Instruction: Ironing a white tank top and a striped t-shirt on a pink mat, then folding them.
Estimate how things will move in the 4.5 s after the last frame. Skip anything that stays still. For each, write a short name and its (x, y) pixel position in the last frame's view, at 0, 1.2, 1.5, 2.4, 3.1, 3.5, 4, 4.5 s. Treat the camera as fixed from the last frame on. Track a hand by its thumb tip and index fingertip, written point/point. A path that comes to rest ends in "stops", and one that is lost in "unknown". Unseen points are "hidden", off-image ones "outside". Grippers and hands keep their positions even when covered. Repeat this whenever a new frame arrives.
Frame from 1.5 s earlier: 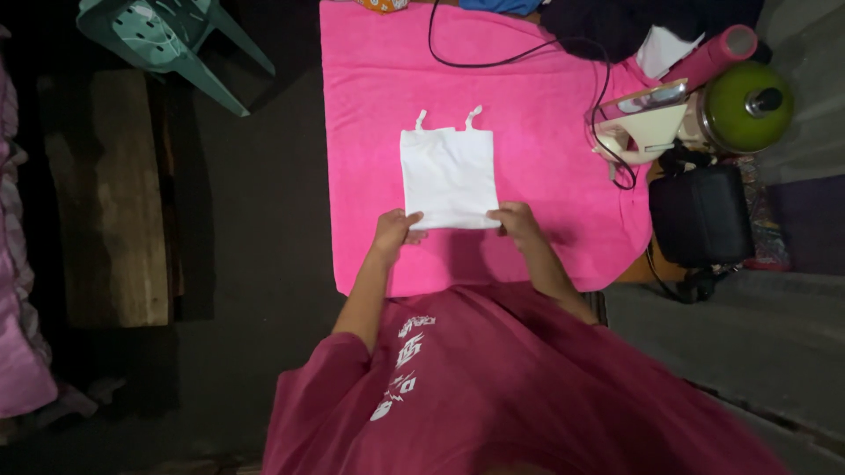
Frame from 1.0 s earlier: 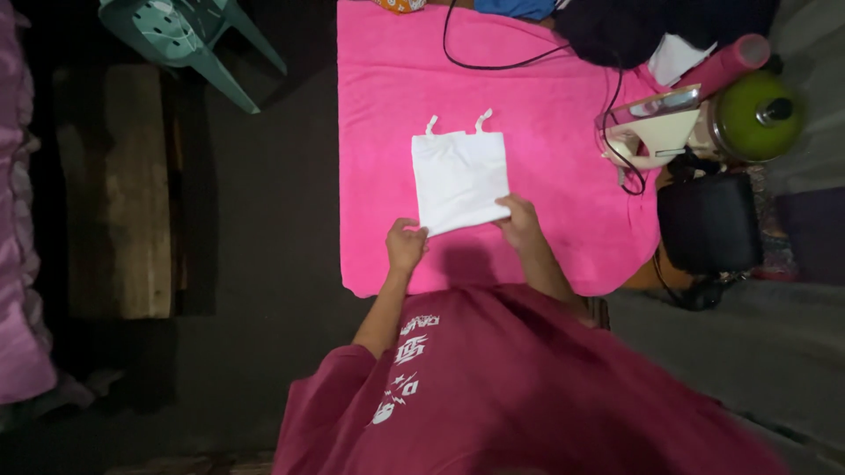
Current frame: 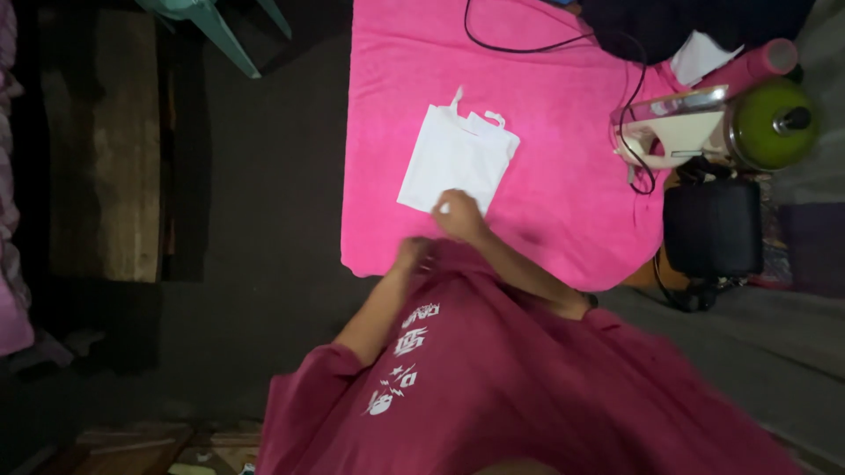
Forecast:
white tank top: (457, 161) (463, 175) (461, 181) (445, 46) outside stops
left hand: (434, 238)/(438, 242) (406, 173)/(435, 162) (424, 162)/(444, 161) (415, 23)/outside outside outside (457, 51)/(435, 18) (492, 150)/(471, 119)
right hand: (436, 209)/(441, 207) (521, 166)/(494, 158) (515, 160)/(490, 162) (498, 4)/outside outside outside (453, 53)/(477, 13) (527, 153)/(556, 120)

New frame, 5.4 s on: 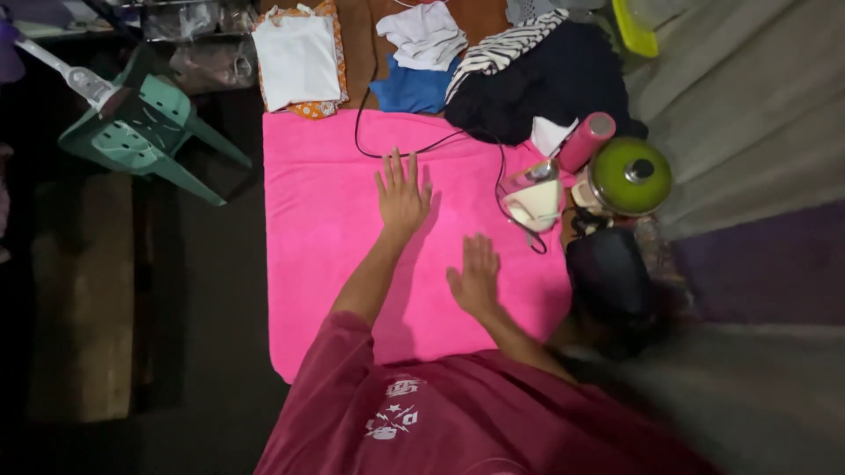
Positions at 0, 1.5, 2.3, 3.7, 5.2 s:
black and white striped t-shirt: (502, 47) (423, 128) (395, 326) (417, 406) (398, 265)
left hand: (431, 183)/(411, 150) (387, 57)/(371, 28) (393, 432)/(312, 407) outside/(193, 468) (313, 327)/(317, 325)
right hand: (449, 267)/(470, 235) (436, 236)/(447, 207) (340, 426)/(378, 398) (577, 397)/(575, 387) (497, 313)/(500, 314)

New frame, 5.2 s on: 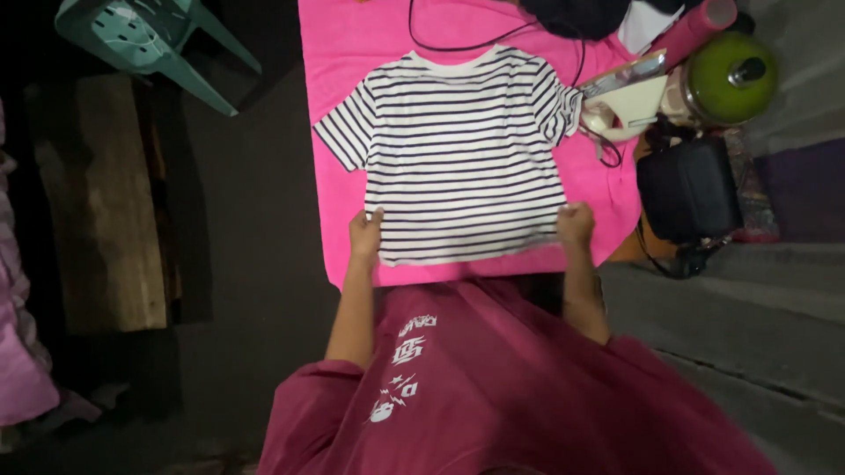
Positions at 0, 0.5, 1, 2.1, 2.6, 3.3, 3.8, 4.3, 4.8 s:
cream corded clothes iron: (625, 102) (625, 102) (625, 102) (639, 83) (573, 118) (517, 152) (496, 167) (469, 190) (431, 188)
left hand: (382, 209)/(384, 209) (395, 243)/(378, 230) (355, 138)/(318, 115) (329, 134)/(329, 131) (332, 139)/(315, 126) (448, 230)/(444, 217) (364, 191)/(358, 186) (361, 156)/(329, 132) (322, 144)/(315, 145)
right hand: (566, 207)/(567, 209) (566, 213)/(571, 218) (629, 123)/(677, 104) (651, 101)/(715, 64) (580, 128)/(619, 95) (536, 156)/(558, 128) (509, 165)/(529, 133) (476, 177)/(494, 156) (431, 178)/(443, 158)

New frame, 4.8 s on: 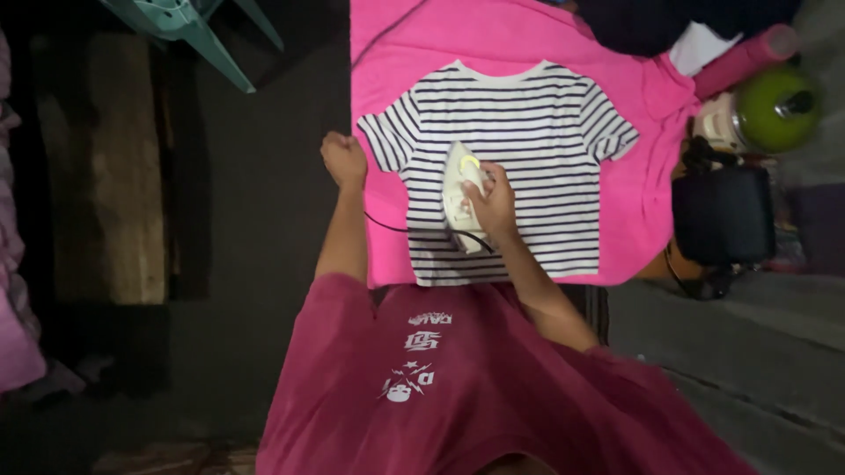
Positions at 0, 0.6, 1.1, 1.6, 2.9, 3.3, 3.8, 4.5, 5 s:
black and white striped t-shirt: (504, 172) (492, 172) (494, 172) (486, 169) (486, 166) (487, 169) (492, 172) stops
cream corded clothes iron: (463, 195) (442, 161) (440, 158) (429, 138) (455, 131) (434, 136) (391, 141) (379, 146) (385, 153)
right hand: (465, 185)/(478, 166) (447, 150)/(458, 120) (442, 148)/(449, 115) (432, 127)/(438, 94) (457, 113)/(469, 79) (438, 120)/(446, 88) (390, 130)/(399, 96) (378, 137)/(375, 101) (383, 146)/(383, 111)

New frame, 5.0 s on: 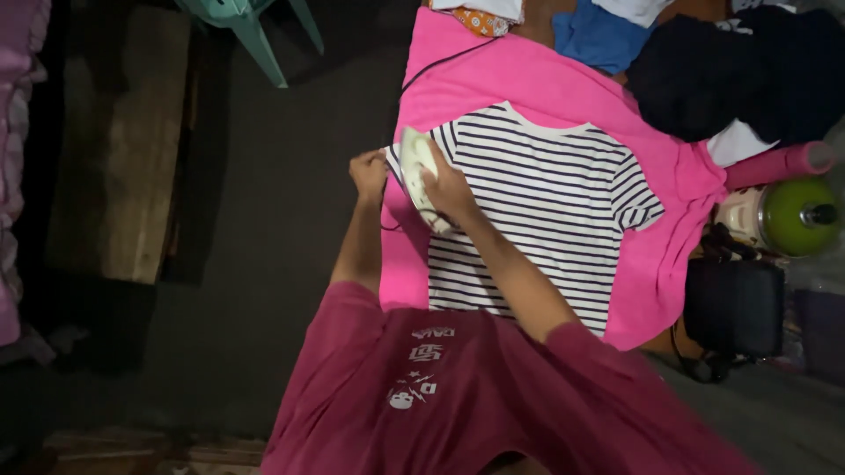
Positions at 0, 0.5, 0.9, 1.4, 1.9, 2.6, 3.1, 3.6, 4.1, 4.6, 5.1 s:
cream corded clothes iron: (422, 178) (438, 167) (443, 169) (497, 172) (484, 160) (521, 202) (534, 189) (564, 189) (585, 164) (601, 199) (607, 185)
left hand: (383, 150)/(386, 150) (380, 150)/(383, 152) (379, 148)/(381, 149) (380, 149)/(378, 149) (377, 145)/(375, 146) (467, 162)/(455, 129) (469, 161)/(457, 128) (471, 158)/(458, 126) stops
right hand: (423, 172)/(428, 138) (443, 155)/(462, 131) (448, 155)/(469, 128) (503, 161)/(526, 138) (487, 150)/(508, 123) (528, 192)/(549, 171) (539, 181)/(557, 154) (575, 177)/(599, 159) (598, 156)/(625, 137) (615, 189)/(643, 172) (620, 176)/(649, 158)

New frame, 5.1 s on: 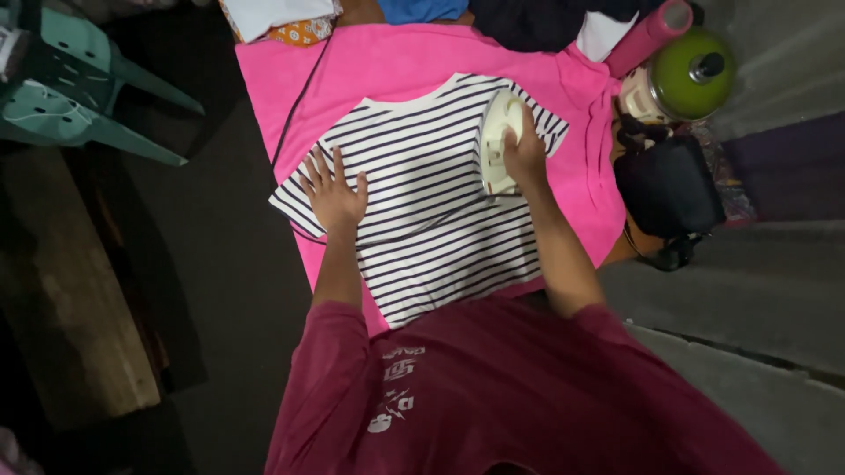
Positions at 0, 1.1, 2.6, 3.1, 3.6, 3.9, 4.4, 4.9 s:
cream corded clothes iron: (500, 142) (443, 174) (385, 264) (384, 272) (373, 275) (369, 287) (408, 268) (439, 256)
left hand: (362, 173)/(333, 147) (359, 177)/(331, 151) (390, 303)/(382, 309) (382, 309)/(377, 318) (361, 317)/(360, 325) (354, 312)/(350, 316) (375, 298)/(358, 301) (365, 301)/(363, 300)
right hand: (508, 129)/(526, 100) (445, 158)/(458, 130) (383, 257)/(380, 223) (380, 264)/(377, 231) (370, 276)/(369, 239) (369, 285)/(367, 250) (407, 263)/(414, 230) (441, 248)/(454, 215)

